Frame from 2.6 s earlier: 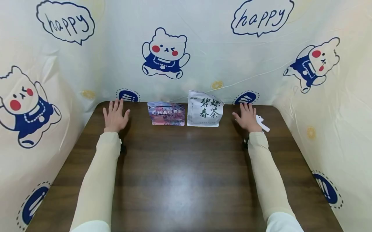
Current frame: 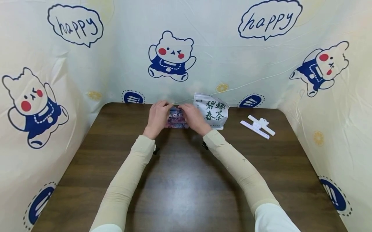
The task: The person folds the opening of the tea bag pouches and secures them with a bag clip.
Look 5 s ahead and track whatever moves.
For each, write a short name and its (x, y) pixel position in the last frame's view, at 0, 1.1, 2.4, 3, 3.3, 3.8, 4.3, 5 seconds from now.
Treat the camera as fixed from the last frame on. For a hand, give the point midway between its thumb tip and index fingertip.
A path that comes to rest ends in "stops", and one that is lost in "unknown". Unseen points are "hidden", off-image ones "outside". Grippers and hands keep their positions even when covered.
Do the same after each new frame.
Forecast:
purple CHAGEE tea pouch: (175, 117) (178, 133) stops
left hand: (166, 106) (171, 121) (184, 125) (183, 125) (183, 125) (182, 126) (177, 125) (172, 124)
right hand: (175, 109) (181, 124) (185, 127) stops

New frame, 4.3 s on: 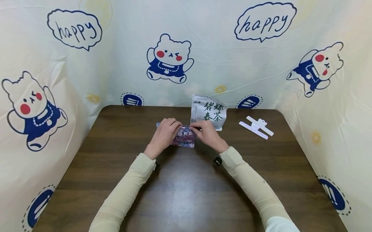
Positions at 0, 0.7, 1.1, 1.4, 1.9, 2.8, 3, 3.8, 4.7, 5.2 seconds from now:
right hand: (184, 128) (184, 130) (184, 131) (184, 132) (183, 133) (179, 131) (175, 130) (175, 130) (178, 129) (179, 130)

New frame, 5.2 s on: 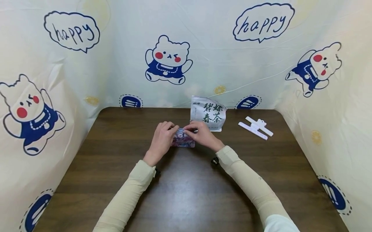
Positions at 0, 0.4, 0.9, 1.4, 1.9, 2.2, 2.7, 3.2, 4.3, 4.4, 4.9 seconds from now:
right hand: (178, 132) (178, 132) (178, 132) (179, 132) (182, 134) (182, 133) (184, 134) (187, 133) (177, 131) stops

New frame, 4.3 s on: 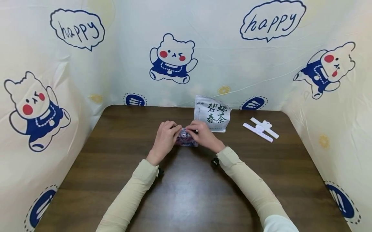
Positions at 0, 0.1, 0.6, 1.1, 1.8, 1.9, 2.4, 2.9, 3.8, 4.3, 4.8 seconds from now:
right hand: (180, 131) (180, 131) (182, 131) (182, 132) (182, 132) (182, 132) (184, 132) (184, 133) (188, 133) (188, 133) (180, 132)

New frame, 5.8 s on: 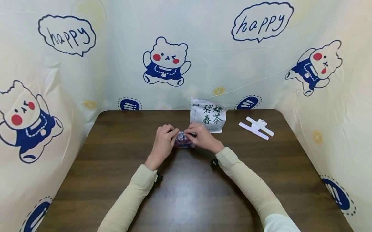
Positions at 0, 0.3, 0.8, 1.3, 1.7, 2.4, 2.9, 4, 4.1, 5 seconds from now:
right hand: (177, 135) (179, 135) (179, 135) (181, 137) (181, 137) (182, 137) (184, 137) (187, 135) (187, 135) (177, 135)

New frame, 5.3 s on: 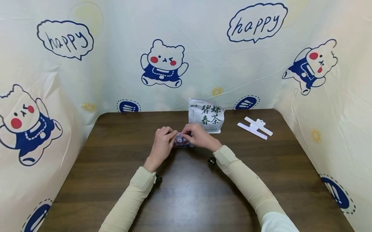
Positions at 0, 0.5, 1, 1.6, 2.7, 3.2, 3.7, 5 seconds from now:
right hand: (176, 136) (175, 135) (175, 136) (176, 137) (178, 138) (180, 138) (180, 138) (184, 137)

